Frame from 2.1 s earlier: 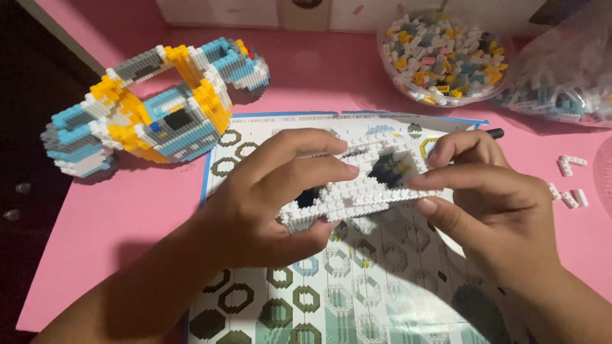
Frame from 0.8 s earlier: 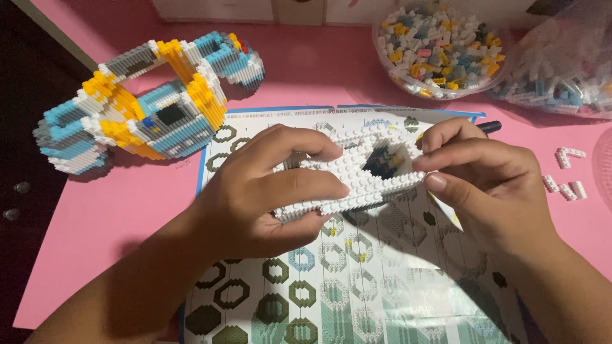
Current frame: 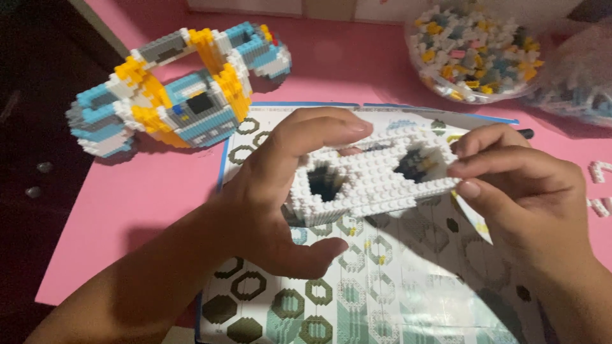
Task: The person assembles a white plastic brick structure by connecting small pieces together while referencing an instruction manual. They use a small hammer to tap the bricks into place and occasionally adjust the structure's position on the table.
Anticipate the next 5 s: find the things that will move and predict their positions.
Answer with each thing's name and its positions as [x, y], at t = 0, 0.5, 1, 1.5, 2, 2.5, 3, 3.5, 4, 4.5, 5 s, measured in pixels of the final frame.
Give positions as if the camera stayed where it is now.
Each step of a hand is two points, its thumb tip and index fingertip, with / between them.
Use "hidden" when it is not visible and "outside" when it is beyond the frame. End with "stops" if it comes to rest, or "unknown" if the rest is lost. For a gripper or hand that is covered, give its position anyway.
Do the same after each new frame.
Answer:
white brick structure with two holes: [371, 180] [369, 183] [376, 182] [393, 177] [382, 177] [383, 177] [382, 175] [383, 177] [378, 177] [371, 177] [351, 180]
long white brick strip: [406, 192] [476, 171] [500, 144] [416, 191] [412, 193] [416, 191] [418, 189] [417, 191] [419, 190] [434, 179] [514, 112]
left hand: [346, 241]/[351, 134] [339, 250]/[353, 140] [343, 248]/[353, 148] [366, 215]/[387, 199] [349, 209]/[380, 197] [364, 208]/[383, 194] [364, 210]/[384, 187] [367, 209]/[384, 194] [364, 213]/[381, 194] [348, 242]/[357, 123] [328, 222]/[341, 154]
right hand: [458, 183]/[455, 170] [512, 159]/[505, 155] [541, 146]/[537, 136] [446, 185]/[445, 169] [447, 185]/[443, 168] [448, 184]/[446, 168] [461, 183]/[458, 167] [455, 184]/[453, 173] [458, 186]/[453, 169] [489, 174]/[488, 157] [557, 126]/[553, 124]

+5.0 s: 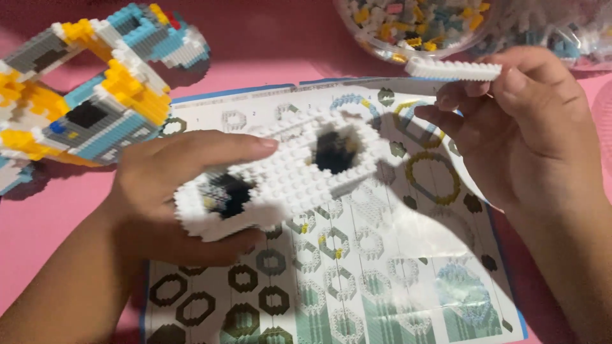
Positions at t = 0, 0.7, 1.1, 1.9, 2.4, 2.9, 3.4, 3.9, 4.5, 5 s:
white brick structure with two holes: [282, 178] [264, 172] [262, 177] [262, 191] [263, 196] [280, 200] [279, 199] [275, 199] [265, 203] [269, 201]
long white brick strip: [455, 70] [503, 31] [527, 29] [496, 34] [484, 41] [433, 115] [347, 207] [343, 210] [335, 212] [338, 209]
left hand: [265, 230]/[263, 151] [240, 221]/[241, 148] [233, 229]/[236, 151] [226, 243]/[241, 161] [218, 254]/[241, 173] [221, 277]/[268, 167] [260, 295]/[289, 218] [260, 257]/[272, 228] [244, 256]/[257, 241] [258, 253]/[255, 240]
right hand: [503, 80]/[499, 77] [551, 51]/[544, 55] [560, 48]/[567, 63] [546, 54]/[541, 59] [539, 55]/[532, 56] [480, 115]/[478, 103] [414, 188]/[409, 171] [407, 191]/[406, 177] [401, 193]/[400, 179] [403, 191]/[401, 174]

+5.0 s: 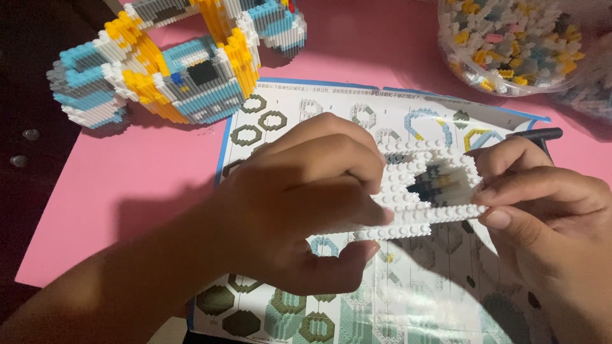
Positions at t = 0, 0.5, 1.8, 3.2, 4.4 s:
white brick structure with two holes: [397, 191] [396, 193] [387, 180] [408, 201] [403, 232]
small black hammer: [537, 140] [537, 140] [537, 140] [537, 140] [591, 287]
left hand: [372, 237]/[377, 223] [364, 229]/[373, 224] [364, 212]/[331, 221] [391, 198]/[377, 215] [403, 204]/[398, 210]
right hand: [482, 212]/[485, 196] [492, 257]/[495, 181] [416, 238]/[388, 224] [562, 190]/[598, 189] outside/[596, 295]

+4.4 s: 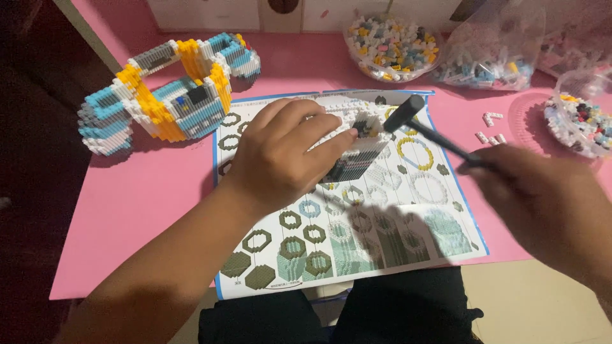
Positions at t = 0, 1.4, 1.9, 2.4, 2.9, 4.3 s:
white brick structure with two holes: [352, 148] [348, 145] [342, 140] stops
small black hammer: [442, 141] [428, 151] [464, 117] [414, 135] [420, 128] [529, 73]
left hand: [347, 132]/[345, 136] [336, 145]/[334, 136] [339, 156]/[317, 128] [343, 149]/[313, 136] [343, 153]/[312, 136] [329, 148]/[321, 125]
right hand: [481, 173]/[475, 174] [472, 182]/[458, 183] [483, 166]/[462, 169] [434, 179]/[421, 181] [453, 166]/[435, 170] [529, 125]/[500, 144]

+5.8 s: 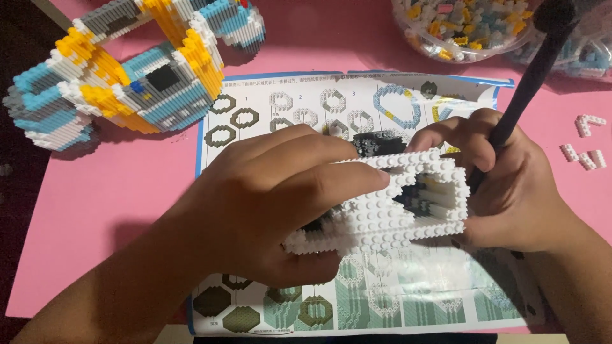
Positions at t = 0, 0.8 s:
left hand: [353, 234]/[379, 181] [356, 264]/[378, 169]

